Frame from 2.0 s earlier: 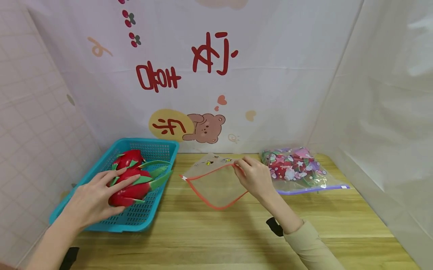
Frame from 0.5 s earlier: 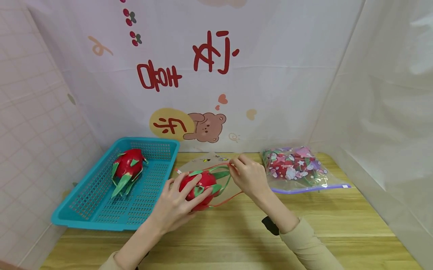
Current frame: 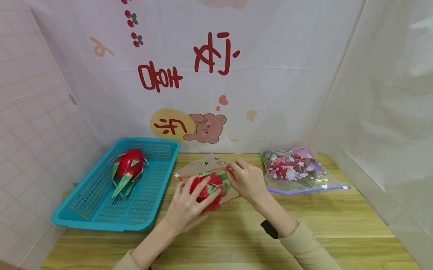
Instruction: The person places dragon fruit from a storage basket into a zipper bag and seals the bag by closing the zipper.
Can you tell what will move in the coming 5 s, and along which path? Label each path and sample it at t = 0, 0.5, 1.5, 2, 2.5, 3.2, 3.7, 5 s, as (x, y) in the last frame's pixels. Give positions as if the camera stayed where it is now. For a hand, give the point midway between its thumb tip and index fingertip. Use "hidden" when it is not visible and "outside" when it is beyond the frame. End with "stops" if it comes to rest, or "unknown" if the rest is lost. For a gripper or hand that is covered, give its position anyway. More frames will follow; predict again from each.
clear bag with orange zipper: (210, 173) (209, 172) (217, 170) (215, 171) (222, 173) stops
left hand: (215, 203) (221, 204) (217, 194) (222, 202) (217, 191) (215, 201) stops
right hand: (228, 170) (227, 169) (231, 178) (231, 172) (231, 182) (235, 183) (234, 186) (230, 177)

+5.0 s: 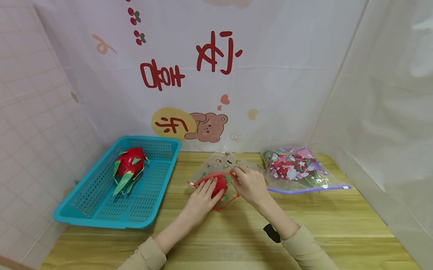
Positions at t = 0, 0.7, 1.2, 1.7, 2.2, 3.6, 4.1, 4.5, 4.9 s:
red toy dragon fruit: (214, 187) (214, 185) (215, 182) (214, 182) (214, 181) (215, 176) (213, 173) stops
left hand: (218, 198) (222, 191) (226, 188) (220, 190) (220, 190) (216, 181) (213, 178) (215, 179) (215, 181)
right hand: (232, 176) (235, 178) (234, 178) (233, 178) (234, 177) (240, 173) (242, 173) (235, 195) (234, 193)

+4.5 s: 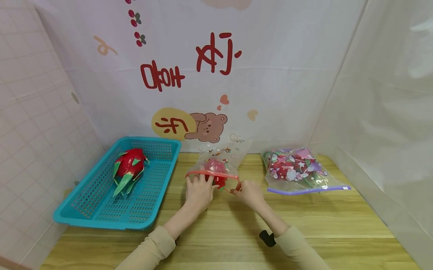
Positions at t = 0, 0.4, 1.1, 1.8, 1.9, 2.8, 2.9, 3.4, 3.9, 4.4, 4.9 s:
red toy dragon fruit: (214, 173) (215, 172) (211, 177) (204, 179) (203, 178) (203, 174) (203, 173) (204, 167) (199, 168) (199, 165) (199, 163)
left hand: (215, 179) (215, 181) (220, 188) (217, 187) (218, 187) (218, 181) (219, 180) (217, 174) (211, 175) (210, 171) (210, 171)
right hand: (235, 195) (234, 194) (229, 178) (242, 176) (242, 176) (227, 174) (227, 174) (226, 172) (230, 171) (238, 175) (233, 175)

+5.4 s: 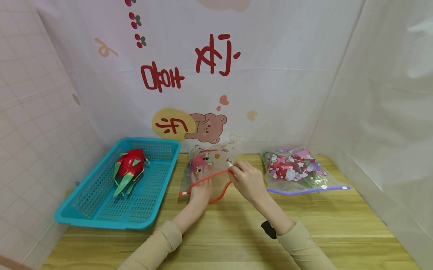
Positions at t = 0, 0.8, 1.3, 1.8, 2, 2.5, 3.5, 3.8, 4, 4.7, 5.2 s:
red toy dragon fruit: (131, 166) (131, 166) (131, 166) (133, 162) (134, 162) (134, 162) (145, 146) (153, 146) (160, 150) (200, 186) (219, 200)
clear bag with orange zipper: (212, 169) (210, 169) (210, 171) (210, 170) (210, 170) (211, 170) (211, 169) (211, 170) (212, 170) (215, 160) (212, 166)
left hand: (208, 177) (217, 199) (167, 153) (140, 158) (139, 159) (140, 161) (150, 147) (159, 148) (167, 153) (208, 193) (229, 205)

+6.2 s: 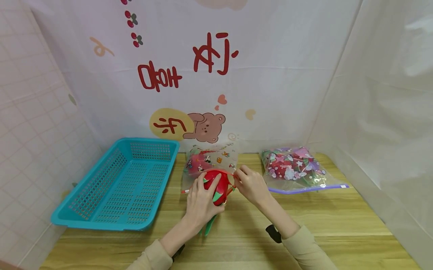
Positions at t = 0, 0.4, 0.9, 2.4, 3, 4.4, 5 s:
red toy dragon fruit: (215, 188) (216, 188) (219, 188) (217, 186) (222, 180) (226, 175) (228, 173)
left hand: (223, 190) (225, 194) (228, 194) (225, 195) (233, 184) (233, 191) (235, 191)
right hand: (236, 178) (235, 175) (240, 176) (238, 177) (241, 180) (253, 190) (248, 191)

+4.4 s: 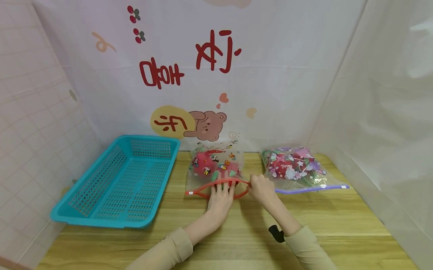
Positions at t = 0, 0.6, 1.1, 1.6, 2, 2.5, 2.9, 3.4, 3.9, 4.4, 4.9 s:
left hand: (234, 190) (236, 190) (236, 193) (239, 185) (240, 184) (240, 190) (240, 187) (245, 185) (243, 188) (237, 189) (241, 180)
right hand: (253, 189) (249, 190) (240, 175) (240, 177) (241, 178) (243, 172) stops

